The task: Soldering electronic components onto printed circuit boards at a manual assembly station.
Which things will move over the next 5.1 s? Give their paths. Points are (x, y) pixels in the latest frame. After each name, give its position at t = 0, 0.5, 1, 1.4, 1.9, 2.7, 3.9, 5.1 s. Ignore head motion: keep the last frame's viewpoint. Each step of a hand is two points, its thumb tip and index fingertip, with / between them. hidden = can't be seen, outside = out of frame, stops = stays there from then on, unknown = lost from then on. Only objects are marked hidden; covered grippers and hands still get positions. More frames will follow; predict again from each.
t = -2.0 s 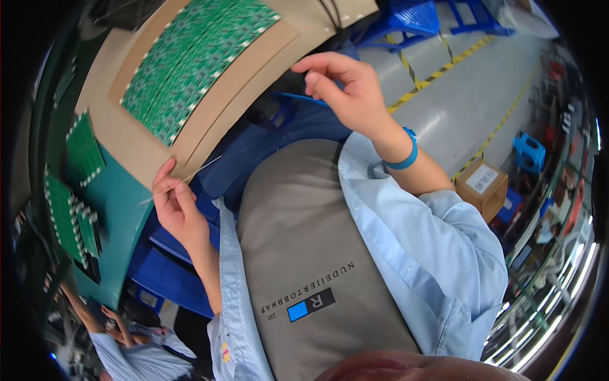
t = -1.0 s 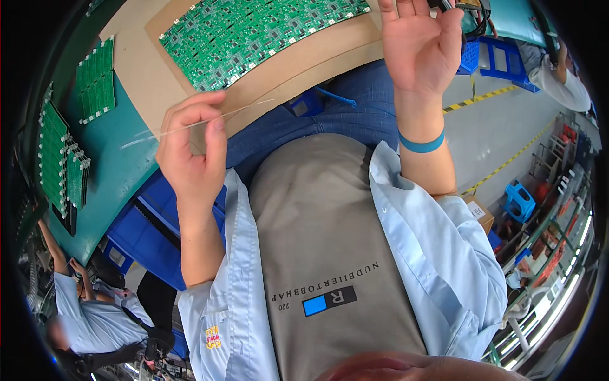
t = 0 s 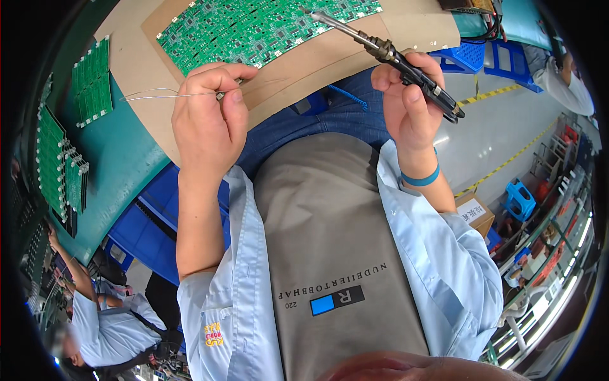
black soldering iron: (395, 61) (394, 65) (388, 65) (383, 73) (372, 90) (372, 90) (347, 115) (338, 113)
thin solder wire: (195, 94) (212, 75) (211, 76) (188, 99) (183, 93) (176, 73) (173, 54) (196, 38)
left hand: (233, 92)/(233, 85) (251, 83)/(252, 75) (247, 84)/(245, 77) (225, 89)/(230, 76) (216, 84)/(213, 80) (215, 71)/(209, 66) (216, 66)/(216, 54) (221, 61)/(220, 61)
right hand: (411, 93)/(408, 52) (405, 92)/(402, 59) (406, 95)/(398, 59) (384, 102)/(390, 62) (361, 125)/(376, 83) (358, 124)/(375, 81) (337, 143)/(344, 104) (330, 141)/(334, 99)

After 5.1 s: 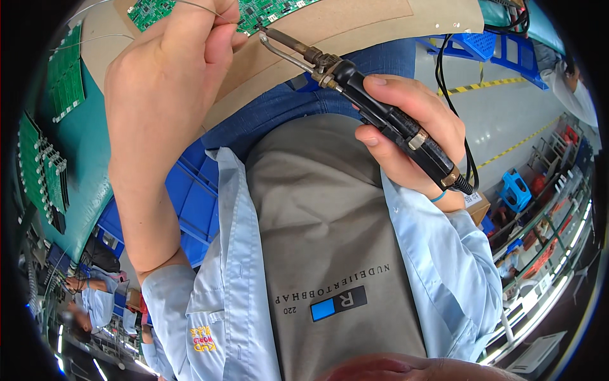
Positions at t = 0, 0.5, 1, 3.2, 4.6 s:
black soldering iron: (366, 103) (359, 103) (357, 99) (365, 113) (339, 111)
thin solder wire: (183, 3) (183, 4) (186, 4) (134, 52) (142, 35)
left hand: (214, 31)/(213, 31) (215, 32)/(213, 35) (217, 32)/(213, 37) (178, 46)/(176, 40) (193, 50)/(193, 52)
right hand: (350, 134)/(362, 85) (341, 132)/(349, 83) (341, 129)/(348, 78) (348, 144)/(360, 98) (319, 136)/(322, 89)

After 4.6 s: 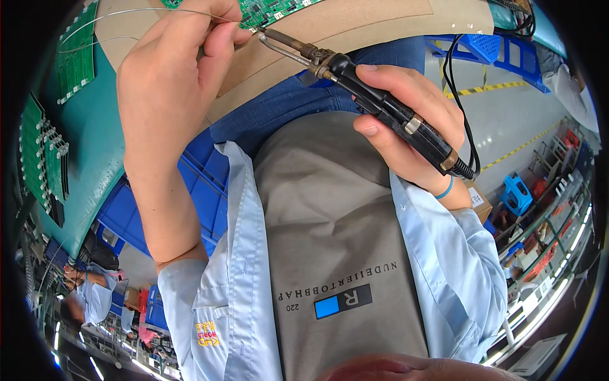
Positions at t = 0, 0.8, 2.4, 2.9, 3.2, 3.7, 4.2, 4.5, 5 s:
black soldering iron: (369, 97) (367, 95) (370, 96) (374, 97) (377, 98) (381, 98) (471, 4) outside (299, 60)
thin solder wire: (167, 10) (171, 12) (172, 7) (179, 13) (184, 17) (192, 23) (189, 58) (183, 63) (205, 111)

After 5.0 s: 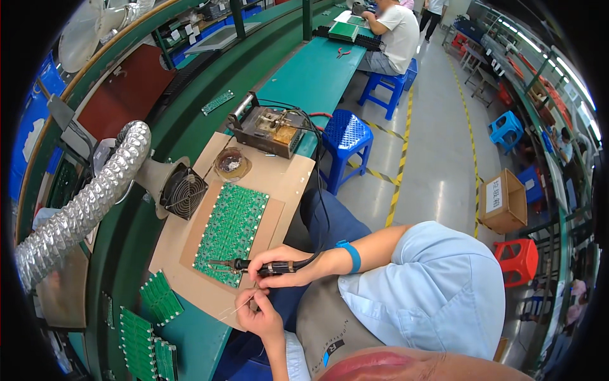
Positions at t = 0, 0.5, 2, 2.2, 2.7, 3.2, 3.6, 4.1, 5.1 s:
black soldering iron: (255, 267) (264, 262) (281, 248) (281, 250) (285, 265) (286, 264) (285, 264) (285, 270) (283, 272)
thin solder wire: (243, 304) (238, 322) (219, 302) (218, 303) (213, 301) (214, 301) (208, 295) (204, 287) (205, 286)
left hand: (256, 294)/(258, 291) (249, 312)/(246, 318) (235, 291)/(234, 287) (234, 292)/(232, 288) (225, 293)/(223, 291) (225, 293)/(223, 289) (230, 288)/(225, 286) (224, 287)/(223, 283) (225, 287)/(224, 284)
right hand: (267, 284)/(257, 281) (278, 277)/(269, 276) (297, 262)/(280, 239) (294, 262)/(280, 241) (296, 281)/(279, 265) (296, 282)/(280, 263) (296, 282)/(279, 264) (294, 289)/(277, 269) (292, 289)/(273, 270)

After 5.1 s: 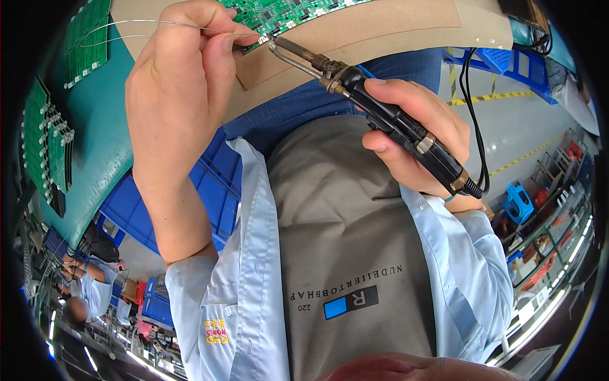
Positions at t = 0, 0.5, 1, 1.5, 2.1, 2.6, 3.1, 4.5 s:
black soldering iron: (373, 108) (372, 106) (370, 105) (373, 108) (374, 114) (426, 93) (511, 18) hidden
thin solder wire: (169, 22) (173, 18) (170, 14) (172, 14) (173, 18) (178, 47) (169, 62) (122, 42)
left hand: (214, 39)/(219, 31) (224, 37)/(225, 37) (224, 36)/(225, 36) (226, 33)/(224, 34) (221, 35)/(218, 37) (222, 46)/(224, 35) (212, 53)/(216, 49) (156, 37)/(158, 29)
right hand: (351, 143)/(362, 86) (353, 142)/(362, 85) (354, 142)/(363, 83) (356, 145)/(366, 87) (357, 150)/(369, 93) (397, 129)/(415, 80) (501, 7)/outside (498, 3)/outside

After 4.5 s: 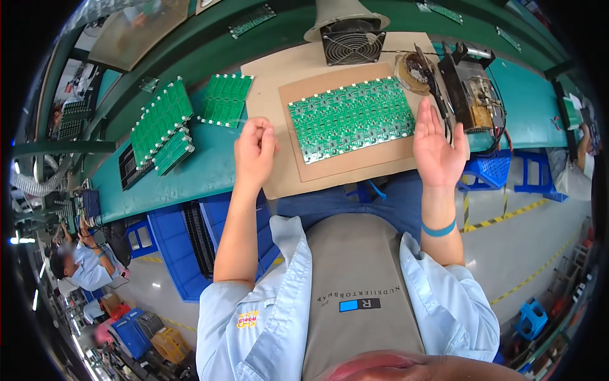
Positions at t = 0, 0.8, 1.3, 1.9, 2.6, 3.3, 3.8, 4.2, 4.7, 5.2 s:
thin solder wire: (249, 123) (269, 79) (267, 96) (252, 148) (253, 215) (268, 211) (268, 224) (276, 221) (279, 198) (253, 119)
large green circuit board panel: (352, 118) (352, 118) (351, 128) (342, 143) (335, 148) (337, 148) (326, 157) (335, 147) (349, 143) (350, 145)
small brown cardboard sheet: (362, 159) (362, 159) (367, 162) (372, 171) (361, 163) (379, 152) (376, 142) (381, 128) (386, 118) (386, 119)
left hand: (267, 132)/(269, 128) (281, 87)/(286, 88) (277, 104)/(280, 106) (259, 154)/(264, 142) (253, 199)/(256, 202) (264, 209)/(271, 206) (275, 226)/(276, 228) (286, 227)/(286, 229) (289, 209)/(291, 210) (265, 129)/(268, 132)
right hand: (458, 125)/(436, 107) (414, 178)/(423, 151) (412, 179)/(422, 153) (399, 173)/(409, 145) (373, 130)/(375, 100) (393, 160)/(398, 129) (391, 135)/(387, 107) (416, 152)/(417, 128) (407, 196)/(409, 178) (405, 198)/(406, 178)

